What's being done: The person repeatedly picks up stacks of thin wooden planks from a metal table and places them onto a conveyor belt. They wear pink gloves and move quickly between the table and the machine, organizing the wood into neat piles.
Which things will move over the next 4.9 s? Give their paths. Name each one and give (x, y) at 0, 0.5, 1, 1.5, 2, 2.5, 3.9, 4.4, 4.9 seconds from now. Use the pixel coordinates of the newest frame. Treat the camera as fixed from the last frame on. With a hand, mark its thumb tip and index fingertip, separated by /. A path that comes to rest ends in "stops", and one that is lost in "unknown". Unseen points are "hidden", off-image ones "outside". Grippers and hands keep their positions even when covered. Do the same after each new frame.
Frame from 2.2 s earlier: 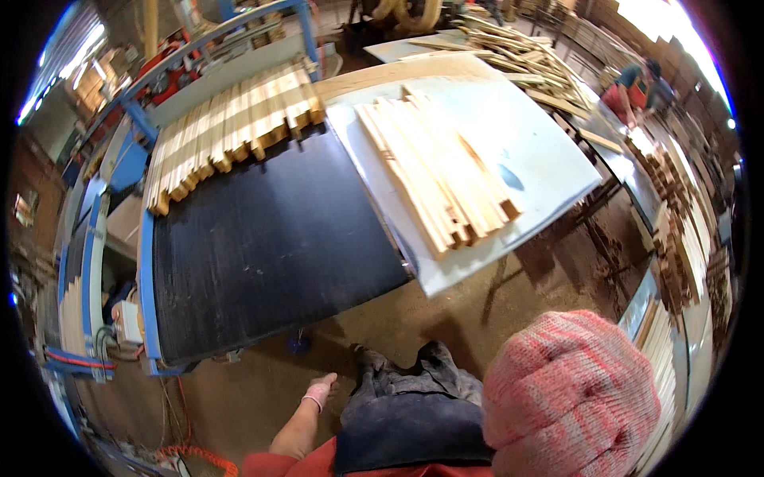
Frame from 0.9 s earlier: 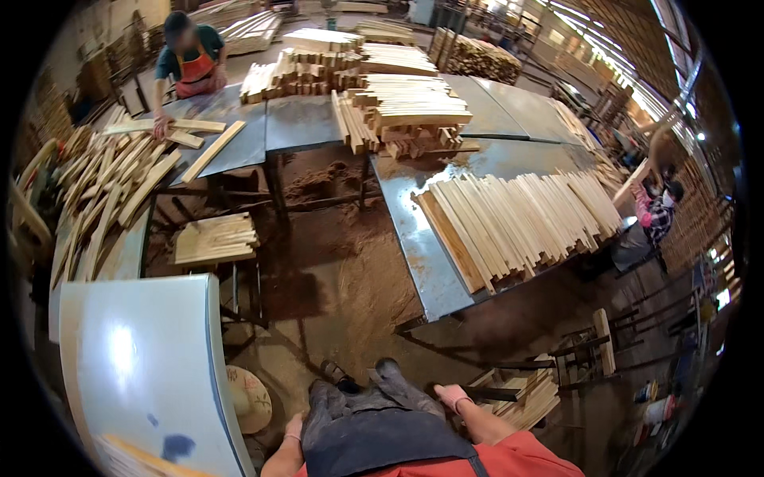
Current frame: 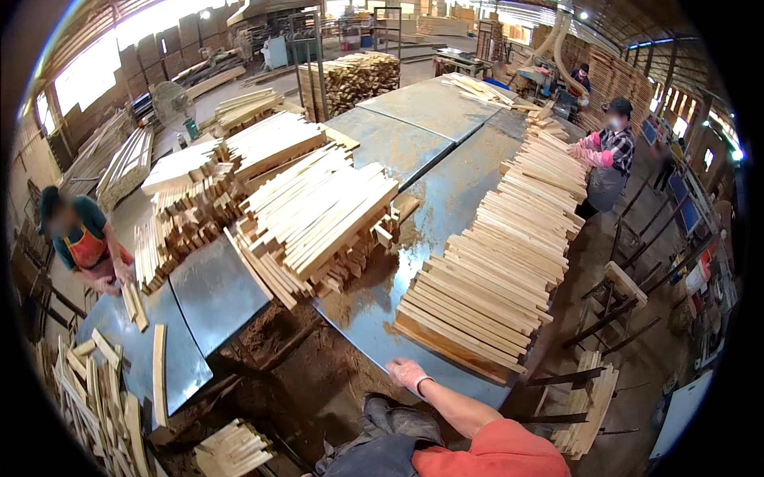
wide bundle of wooden planks: (322, 205) (322, 205) (322, 210) (326, 207) (329, 215) (329, 212) (183, 372) hidden hidden
left hand: (303, 463)/(309, 469) (221, 267)/(222, 261) (284, 186)/(275, 182) (291, 190)/(280, 197) (292, 196)/(289, 195) (290, 198)/(297, 202) (159, 421)/(134, 399) unknown
right hand: (386, 367)/(389, 368) (362, 253)/(379, 261) (370, 240)/(366, 251) (367, 239)/(365, 263) (381, 242)/(382, 256) (373, 246)/(373, 253) (295, 293)/(298, 294) outside outside

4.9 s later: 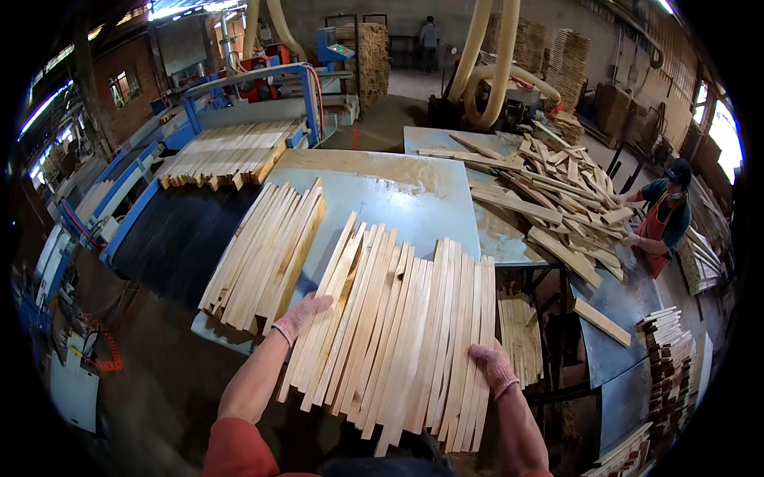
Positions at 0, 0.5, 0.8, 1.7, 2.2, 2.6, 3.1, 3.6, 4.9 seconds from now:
wide bundle of wooden planks: (394, 332) (393, 284) (383, 276) (366, 265) stops
left hand: (330, 299)/(330, 296) (333, 244)/(311, 235) (254, 251)/(228, 243) (254, 251)/(233, 245) stops
right hand: (473, 349)/(475, 333) (471, 295)/(468, 286) (453, 278)/(451, 272) (457, 248)/(484, 247) (454, 246)/(480, 250) (455, 246)/(481, 249) (458, 246)/(484, 246) (459, 246)/(484, 249) (457, 243)/(476, 249)

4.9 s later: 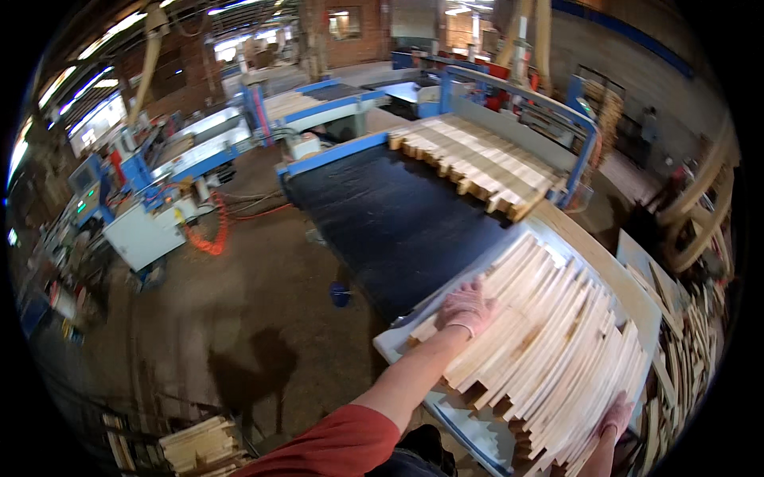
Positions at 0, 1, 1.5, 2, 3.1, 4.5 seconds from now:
small bundle of wooden planks: (492, 304) (506, 312) (495, 310) (492, 307) (486, 307) (353, 156)
wide bundle of wooden planks: (571, 370) (584, 386) (576, 375) (574, 374) (575, 366) (401, 182)
left hand: (492, 299)/(473, 278) (478, 290)/(463, 265) (483, 297)/(465, 272) (487, 299)/(468, 273) (478, 312)/(466, 281) (361, 165)/(351, 151)
right hand: (626, 392)/(629, 401) (620, 392)/(622, 406) (622, 394)/(626, 407) (624, 394)/(625, 409) (610, 419)/(608, 431) (455, 242)/(457, 256)

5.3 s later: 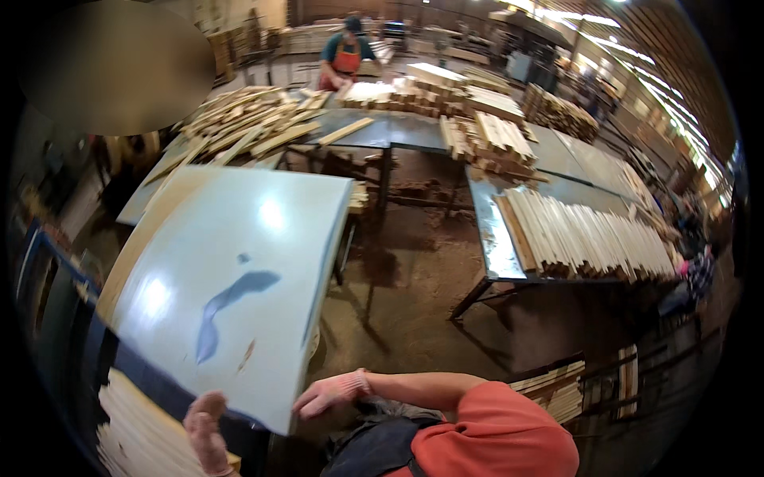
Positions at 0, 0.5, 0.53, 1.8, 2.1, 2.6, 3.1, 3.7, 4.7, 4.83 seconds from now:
medium bundle of wooden planks: (504, 135) (504, 135) (504, 135) (498, 124) (492, 139) (493, 128) (486, 118) (442, 138) (335, 321) (315, 333)
left hand: (201, 415)/(211, 395) (349, 344)/(350, 352) (352, 344)/(353, 352) (439, 130)/(431, 129) (471, 123)/(459, 122) (484, 123)/(470, 124) (479, 111)/(467, 112) (448, 139)/(423, 141) (341, 343)/(323, 365) (314, 351)/(298, 370)
right hand: (308, 414)/(303, 417) (473, 348)/(473, 356) (473, 354)/(472, 363) (516, 134)/(527, 138) (520, 136)/(526, 144) (515, 130)/(520, 143) (510, 127)/(515, 140) (460, 128)/(467, 140) (321, 288)/(326, 275) (305, 294)/(312, 282)

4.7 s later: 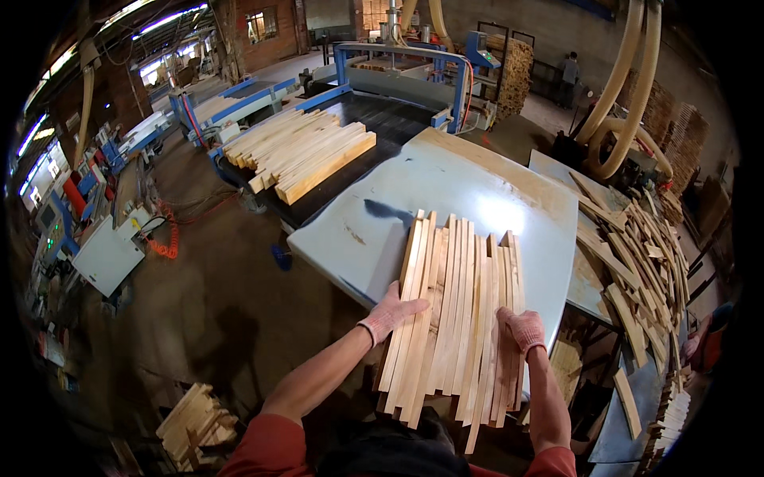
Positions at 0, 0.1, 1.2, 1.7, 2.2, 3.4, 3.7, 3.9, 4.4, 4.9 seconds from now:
medium bundle of wooden planks: (456, 316) (448, 288) (378, 179) (377, 173) (403, 181) (446, 171) stops
single wooden plank: hidden hidden hidden hidden (375, 165) (383, 147) (383, 134) (384, 121) (417, 147) hidden
left hand: (425, 305)/(409, 285) (427, 276)/(413, 261) (366, 172)/(362, 158) (361, 170)/(366, 161) (358, 169)/(365, 157) (371, 161)/(378, 150) (374, 158)/(383, 150) (376, 153)/(385, 145) (348, 134)/(359, 123) (250, 106)/(238, 95)
right hand: (502, 312)/(517, 328) (498, 291)/(512, 310) (416, 182)/(437, 192) (380, 159)/(397, 151) (398, 161)/(414, 154) (345, 179)/(371, 194) (354, 166)/(373, 177) (366, 149)/(377, 163) (385, 197)/(407, 194) (431, 184)/(450, 162)

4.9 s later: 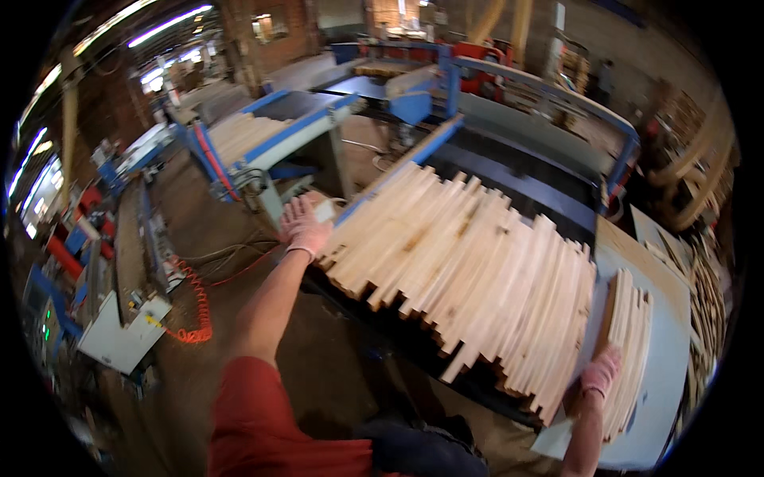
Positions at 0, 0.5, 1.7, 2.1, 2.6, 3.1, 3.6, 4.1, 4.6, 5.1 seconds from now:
left hand: (331, 224)/(300, 195) (322, 223)/(298, 197) (356, 404)/(353, 408) (360, 403)/(360, 408) (399, 405)/(396, 409) (450, 415)/(445, 415) (499, 452)/(495, 441) outside/(554, 475) outside outside
right hand: (594, 365)/(613, 342) (599, 372)/(619, 348) (599, 360)/(616, 342) (595, 359)/(616, 339) (466, 462)/(470, 457) outside outside outside unknown

